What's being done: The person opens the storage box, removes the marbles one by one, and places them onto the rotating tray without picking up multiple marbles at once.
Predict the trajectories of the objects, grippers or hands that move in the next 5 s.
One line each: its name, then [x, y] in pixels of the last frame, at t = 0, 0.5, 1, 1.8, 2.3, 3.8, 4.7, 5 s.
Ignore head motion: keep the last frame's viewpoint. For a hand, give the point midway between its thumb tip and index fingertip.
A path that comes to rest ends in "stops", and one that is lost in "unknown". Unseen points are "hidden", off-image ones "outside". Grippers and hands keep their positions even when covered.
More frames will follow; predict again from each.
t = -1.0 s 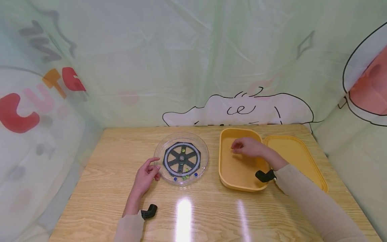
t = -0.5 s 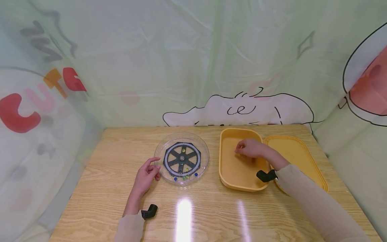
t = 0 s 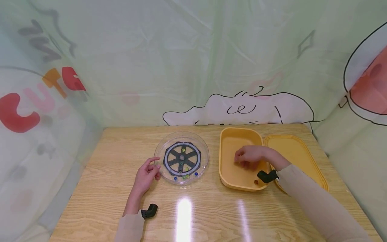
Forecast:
red marble: [256, 182] hidden hidden [223, 174] [221, 172] [217, 152] [199, 154] [197, 156]
right hand: [245, 162] [246, 171] [239, 177] [233, 174] [232, 172] [226, 153] [208, 155] [208, 157]

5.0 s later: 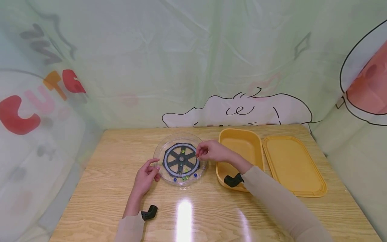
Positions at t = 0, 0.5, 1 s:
red marble: [197, 157] [197, 157] [190, 179]

